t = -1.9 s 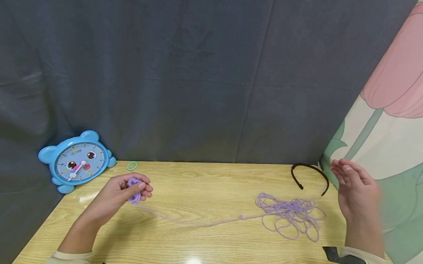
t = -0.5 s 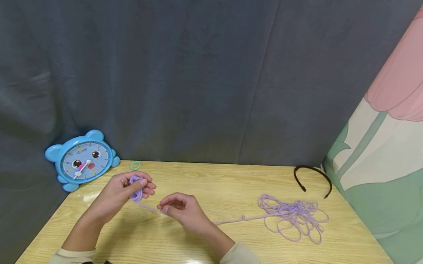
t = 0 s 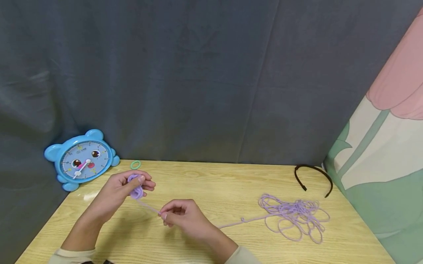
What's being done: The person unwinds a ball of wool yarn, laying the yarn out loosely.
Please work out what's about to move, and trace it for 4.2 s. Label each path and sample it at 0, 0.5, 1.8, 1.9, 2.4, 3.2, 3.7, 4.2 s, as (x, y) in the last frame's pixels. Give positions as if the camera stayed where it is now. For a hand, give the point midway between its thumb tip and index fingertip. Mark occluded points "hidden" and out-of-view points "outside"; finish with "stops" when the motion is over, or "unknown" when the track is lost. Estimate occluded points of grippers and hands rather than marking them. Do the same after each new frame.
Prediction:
purple wool yarn: (137, 188) (146, 187) (155, 195) stops
left hand: (153, 179) (155, 181) (160, 193) (160, 192) (158, 191) stops
right hand: (165, 215) (189, 200) (230, 181) (233, 181) (253, 175) (293, 164) (314, 162) (332, 160)

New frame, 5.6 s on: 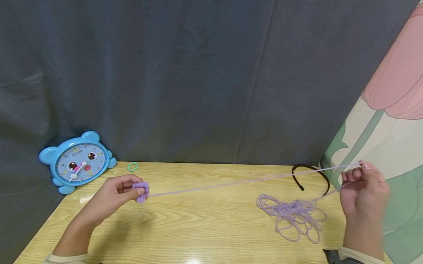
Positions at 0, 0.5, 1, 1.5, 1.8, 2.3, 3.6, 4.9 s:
purple wool yarn: (142, 191) (136, 185) (134, 185) (137, 186) (140, 187) (143, 189) stops
left hand: (150, 189) (142, 182) (140, 181) (143, 183) (146, 184) (149, 186) (153, 188) (153, 190)
right hand: (366, 166) (379, 170) (371, 170) (342, 178) (331, 173) (269, 164) (169, 201) (227, 176)

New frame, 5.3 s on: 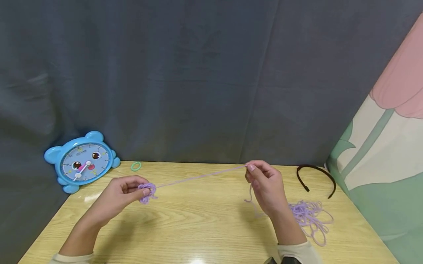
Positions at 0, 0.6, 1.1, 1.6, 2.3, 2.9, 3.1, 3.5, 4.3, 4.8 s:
purple wool yarn: (148, 192) (147, 193) (145, 192) (145, 192) (147, 193) (145, 189) (144, 188) (140, 185) (139, 183) (144, 187)
left hand: (156, 190) (156, 191) (155, 191) (153, 190) (153, 191) (148, 186) (147, 186) (145, 183) (142, 181) (148, 185)
right hand: (252, 168) (277, 160) (291, 162) (312, 163) (332, 162) (356, 164) (365, 165) (388, 170) (368, 171) (334, 165)

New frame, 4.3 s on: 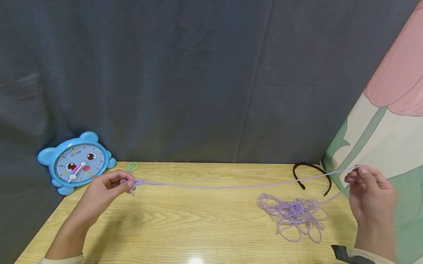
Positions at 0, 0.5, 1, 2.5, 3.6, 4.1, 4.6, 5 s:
purple wool yarn: (135, 183) (140, 187) (141, 187) (142, 188) (144, 189) (142, 188) (139, 191) (137, 190)
left hand: (138, 181) (144, 185) stops
right hand: (363, 168) (329, 162) (239, 170) (172, 196) (211, 181) (231, 175) (251, 171) (266, 166)

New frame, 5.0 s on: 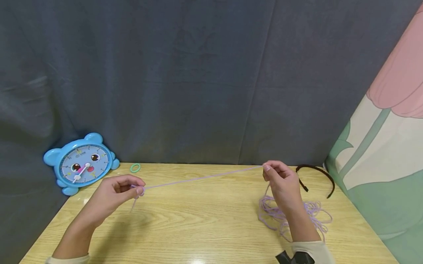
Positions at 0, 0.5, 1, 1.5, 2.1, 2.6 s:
purple wool yarn: (141, 191) (142, 191) (142, 190) (144, 191) (144, 190) (296, 215)
right hand: (268, 168) (286, 162) (304, 162) (322, 162) (329, 169) (345, 177)

